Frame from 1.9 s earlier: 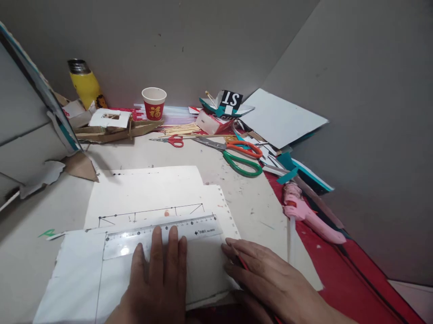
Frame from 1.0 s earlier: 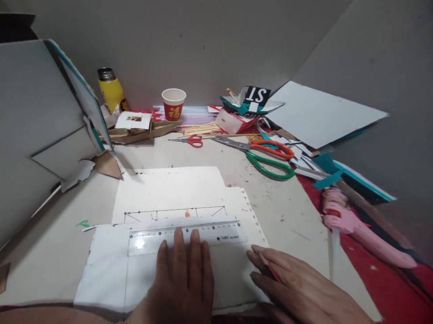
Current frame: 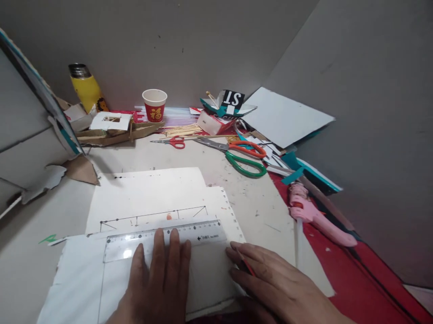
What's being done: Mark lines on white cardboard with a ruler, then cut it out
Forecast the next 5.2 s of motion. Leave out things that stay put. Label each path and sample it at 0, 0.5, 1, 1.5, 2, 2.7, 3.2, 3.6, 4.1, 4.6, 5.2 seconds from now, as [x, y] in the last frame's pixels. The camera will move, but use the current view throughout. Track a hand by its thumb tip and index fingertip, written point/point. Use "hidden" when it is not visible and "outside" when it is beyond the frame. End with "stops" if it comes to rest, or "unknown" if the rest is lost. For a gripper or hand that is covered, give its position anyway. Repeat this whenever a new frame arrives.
clear plastic ruler: [164, 241] [164, 242] [164, 243] [171, 242] [170, 241] [161, 241] [165, 240] [132, 247] [123, 250] [123, 249] [163, 242]
red and black pencil: [252, 272] [253, 273] [252, 273] [252, 270] [253, 270] [252, 271] [207, 229] [169, 194] [141, 203] [139, 204] [255, 259]
left hand: [178, 278]/[189, 245] [178, 277]/[189, 246] [179, 278]/[189, 248] [185, 282]/[190, 249] [184, 284]/[183, 247] [178, 278]/[177, 248] [188, 284]/[178, 248] [180, 281]/[178, 248] [176, 279]/[176, 247] [180, 284]/[178, 248] [175, 281]/[185, 248]

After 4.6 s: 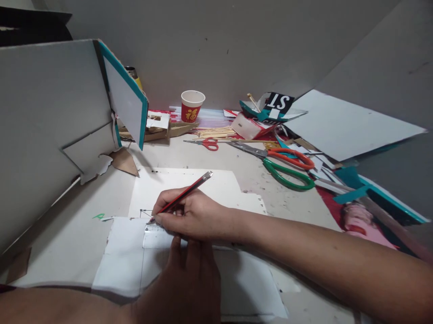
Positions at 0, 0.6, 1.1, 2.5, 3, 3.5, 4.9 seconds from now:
clear plastic ruler: [159, 237] [198, 238] [195, 237] [196, 234] [198, 234] [161, 230] [196, 234]
red and black pencil: [180, 197] [316, 277] [303, 276] [305, 278] [338, 278] [205, 208] [207, 197]
left hand: [216, 282]/[212, 247] [207, 279]/[218, 249] [206, 280]/[215, 247] [207, 276]/[212, 247] [207, 275]/[213, 247] [216, 284]/[217, 247] [207, 281]/[215, 247]
right hand: [161, 222]/[158, 225] [270, 251]/[254, 234] [274, 253]/[261, 238] [272, 252]/[262, 238] [284, 251]/[265, 229] [174, 217]/[171, 217] [192, 217]/[194, 221]

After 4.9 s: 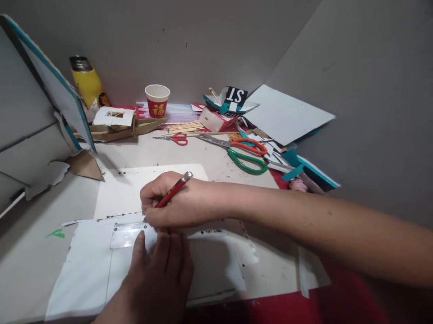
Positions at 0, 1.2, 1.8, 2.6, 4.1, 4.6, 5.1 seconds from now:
clear plastic ruler: [169, 232] [168, 232] [168, 232] [167, 232] [188, 250] [216, 232] [257, 159]
red and black pencil: [169, 195] [201, 190] [233, 190] [269, 192] [271, 265] [339, 248] [381, 208]
white cardboard piece: [149, 265] [149, 265] [149, 265] [149, 265] [149, 265] [149, 265] [172, 300]
left hand: [181, 276]/[187, 241] [185, 278]/[188, 242] [183, 269]/[187, 239] [182, 270]/[186, 238] [160, 226]/[146, 234] [158, 233]/[136, 242] [172, 265]/[143, 261]
right hand: [155, 218]/[157, 222] [186, 212]/[191, 216] [210, 211]/[213, 218] [239, 209]/[244, 216] [249, 255]/[224, 243] [271, 230]/[282, 237] [293, 193]/[293, 192]

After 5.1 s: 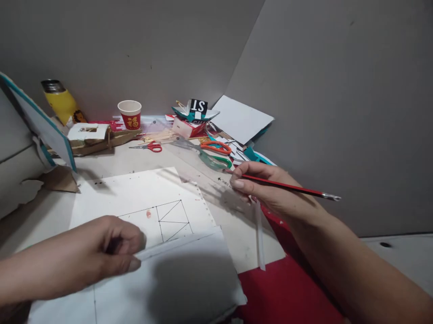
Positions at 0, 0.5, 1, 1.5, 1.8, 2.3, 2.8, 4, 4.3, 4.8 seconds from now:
clear plastic ruler: [206, 159] [202, 150] [197, 149] [196, 191] [179, 203] [182, 219] [191, 227] [201, 216] [196, 211] [193, 210]
red and black pencil: [281, 185] [281, 177] [274, 184] [250, 225] [249, 234] [250, 195] [225, 204] [237, 199] [238, 201] [231, 205]
white cardboard piece: [139, 286] [148, 230] [142, 218] [159, 216] [159, 224] [161, 228] [172, 238] [188, 243] [183, 239] [184, 240]
left hand: [140, 258]/[114, 258] [128, 226]/[128, 209] [125, 207]/[129, 190] [142, 211]/[149, 183] [145, 225]/[154, 189] [148, 227]/[159, 194] [160, 229]/[169, 195] [185, 194]/[184, 181] [177, 190]/[178, 181] [176, 190]/[175, 178]
right hand: [230, 182]/[235, 182] [234, 167]/[232, 174] [226, 182]/[226, 185] [200, 224]/[208, 234] [188, 226]/[200, 245] [212, 176]/[204, 192] [186, 204]/[183, 195] [194, 183]/[189, 199] [191, 188]/[189, 202] [187, 194]/[177, 197]

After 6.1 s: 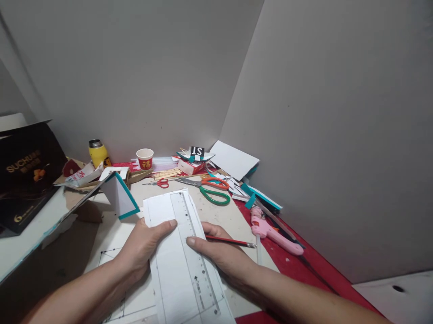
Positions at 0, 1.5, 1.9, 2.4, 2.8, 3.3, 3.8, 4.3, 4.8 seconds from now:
clear plastic ruler: [194, 248] [190, 246] [225, 232] [196, 226] [198, 223] [223, 224] [202, 226] stops
red and black pencil: [227, 240] [200, 257] [234, 234] [208, 232] [222, 239] [251, 241] [230, 243] [227, 240] [227, 240]
white cardboard piece: [184, 265] [175, 274] [170, 279] [178, 273] stops
left hand: [179, 220]/[178, 209] [171, 226]/[170, 218] [171, 233]/[161, 208] [178, 254]/[178, 227] [178, 257]/[179, 229] [176, 268]/[180, 243] [176, 269]/[179, 245] [174, 270]/[179, 243] [175, 271]/[174, 234]
right hand: [189, 239]/[182, 228] [192, 256]/[182, 226] [219, 233]/[207, 205] [202, 236]/[185, 218] [211, 234]/[198, 223] [236, 232]/[221, 220] [217, 234]/[204, 225] stops

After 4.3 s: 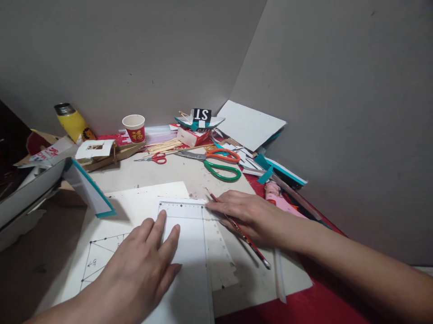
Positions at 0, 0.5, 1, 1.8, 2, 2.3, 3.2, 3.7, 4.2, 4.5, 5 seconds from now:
clear plastic ruler: [200, 210] [200, 209] [203, 210] [189, 212] [189, 213] [189, 213] [192, 212] [193, 212] [196, 210] stops
red and black pencil: [237, 227] [237, 228] [241, 224] [192, 186] [192, 186] [190, 186] [195, 183] [203, 184] [217, 185] [224, 186] [231, 188]
left hand: [172, 261]/[177, 229] [174, 261]/[171, 219] [173, 262]/[174, 217] [173, 261]/[174, 216] [172, 260]/[174, 216] [172, 259]/[175, 217] [181, 263]/[179, 215] stops
right hand: [221, 219]/[204, 211] [221, 219]/[205, 210] [224, 217]/[207, 204] [173, 190]/[171, 198] [172, 190]/[168, 198] [171, 191]/[169, 198] [180, 191]/[177, 199] [188, 192]/[186, 201] [200, 192]/[198, 204] [207, 194]/[205, 205] [215, 195]/[212, 207]

